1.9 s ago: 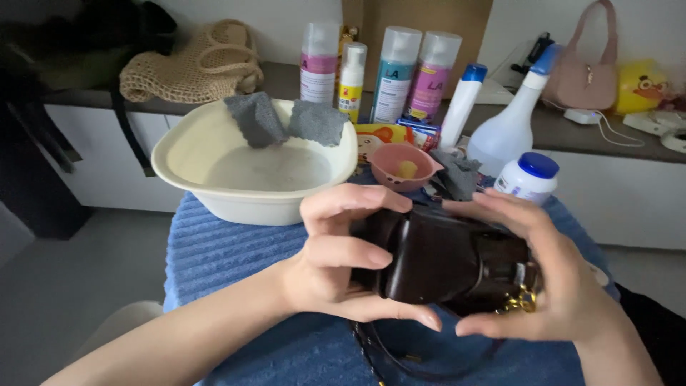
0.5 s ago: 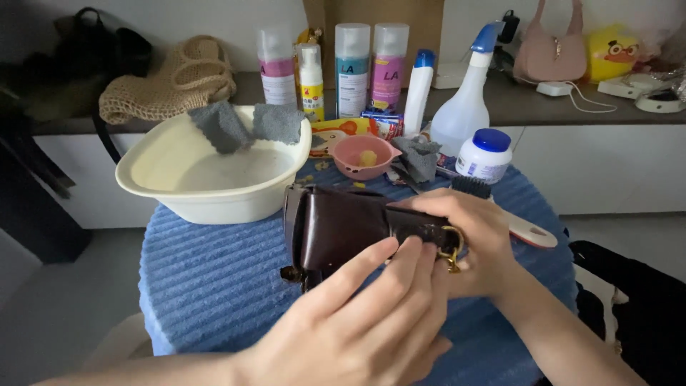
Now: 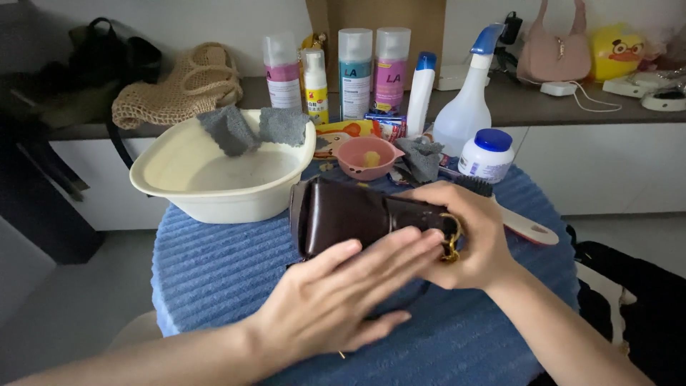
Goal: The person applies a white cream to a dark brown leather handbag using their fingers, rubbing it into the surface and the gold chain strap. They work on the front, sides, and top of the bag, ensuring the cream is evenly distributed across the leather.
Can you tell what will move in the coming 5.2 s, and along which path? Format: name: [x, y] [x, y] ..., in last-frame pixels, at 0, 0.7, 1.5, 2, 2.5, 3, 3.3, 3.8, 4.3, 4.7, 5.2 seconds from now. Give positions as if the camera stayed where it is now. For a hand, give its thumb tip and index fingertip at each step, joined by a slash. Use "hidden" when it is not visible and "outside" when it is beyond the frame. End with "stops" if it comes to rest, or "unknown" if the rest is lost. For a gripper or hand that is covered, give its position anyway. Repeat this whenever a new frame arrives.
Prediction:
dark brown leather handbag with gold chain strap: [370, 227] [367, 226] [373, 217] [384, 219] [374, 229] [365, 232] [359, 239] [360, 243] [362, 238] stops
left hand: [408, 318]/[441, 253] [400, 221]/[396, 232] [428, 213]/[429, 191] [398, 232]/[429, 190] [409, 242]/[423, 215] [422, 269]/[437, 218] [434, 244]/[425, 252] [379, 258]/[386, 256] [393, 276]/[403, 242] [404, 264]/[416, 218] [388, 276]/[399, 243]
right hand: [413, 246]/[407, 199] [387, 256]/[395, 188] [385, 241]/[388, 200] [398, 241]/[415, 189] [404, 252]/[415, 194] [404, 251]/[414, 199] [399, 254]/[398, 208] [395, 261]/[385, 209] [396, 267]/[402, 207] [404, 262]/[418, 203] [400, 264]/[409, 207]

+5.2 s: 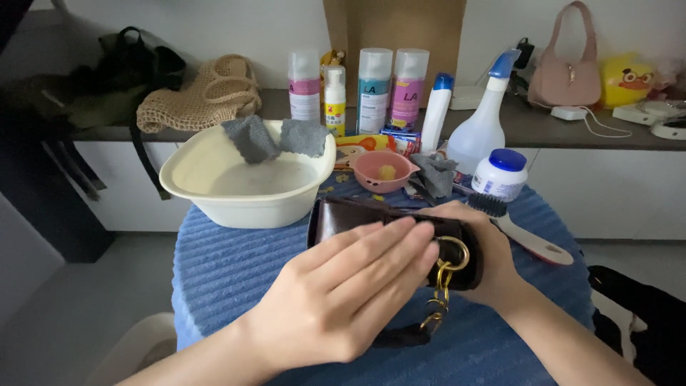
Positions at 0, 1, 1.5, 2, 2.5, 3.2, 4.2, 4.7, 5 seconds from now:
dark brown leather handbag with gold chain strap: [391, 244] [391, 241] [386, 247] [380, 247] [386, 248] [390, 209] [355, 226] [360, 236] [341, 242]
left hand: [423, 281]/[435, 249] [437, 265]/[445, 218] [420, 251]/[419, 237] [437, 301]/[446, 309] [418, 334]/[370, 315] [434, 216]/[485, 202] [256, 292]/[223, 300] [415, 240]/[363, 189] [354, 246]/[384, 190]
right hand: [423, 273]/[434, 218] [425, 273]/[441, 214] [426, 267]/[422, 222] [418, 267]/[418, 225] [416, 273]/[420, 227] [443, 237]/[460, 178] [370, 258]/[365, 180] [375, 247]/[385, 174] [368, 244]/[366, 176]

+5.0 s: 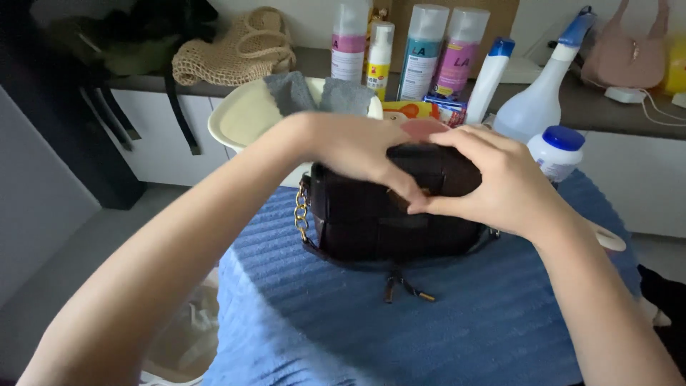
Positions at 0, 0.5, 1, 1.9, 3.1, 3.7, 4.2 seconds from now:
left hand: [426, 207]/[452, 153] [363, 214]/[376, 158] [383, 194]/[355, 157] [428, 186]/[397, 151] [382, 188]/[374, 148] [373, 201]/[365, 163] [359, 216]/[337, 154]
right hand: [423, 210]/[429, 138] [441, 202]/[426, 148] [443, 194]/[435, 150] [440, 185]/[439, 151] [454, 172]/[440, 155] [441, 198]/[440, 157] [437, 216]/[447, 145]

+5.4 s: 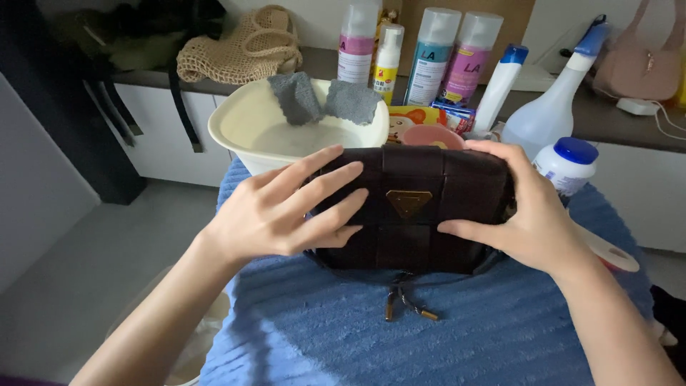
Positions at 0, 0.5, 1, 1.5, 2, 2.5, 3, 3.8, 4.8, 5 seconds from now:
left hand: [363, 221]/[360, 195] [364, 221]/[337, 205] [355, 217]/[316, 176] [339, 237]/[311, 190] [376, 220]/[335, 162] [373, 216]/[363, 162] [372, 217]/[363, 162] [364, 200]/[362, 169] [355, 195]/[349, 167] [387, 220]/[360, 164]
right hand: [449, 229]/[469, 146] [448, 229]/[469, 147] [450, 230]/[469, 148] [450, 231]/[469, 149] [440, 234]/[469, 158] [444, 232]/[468, 154] [443, 234]/[468, 156] stops

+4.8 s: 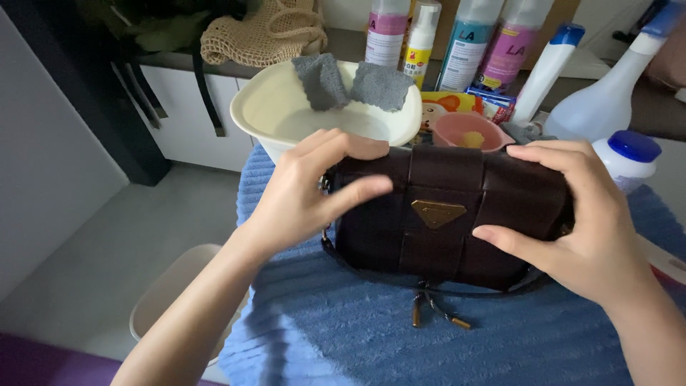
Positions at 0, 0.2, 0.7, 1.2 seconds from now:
dark brown leather handbag with gold chain strap: [445, 218] [447, 217] [451, 221] [452, 230]
left hand: [386, 191]/[380, 158] [420, 220]/[393, 155] [483, 196]/[432, 154] [487, 214]/[496, 154]
right hand: [484, 235]/[514, 151] [497, 220]/[515, 154] [539, 189]/[518, 162] [495, 234]/[511, 172]

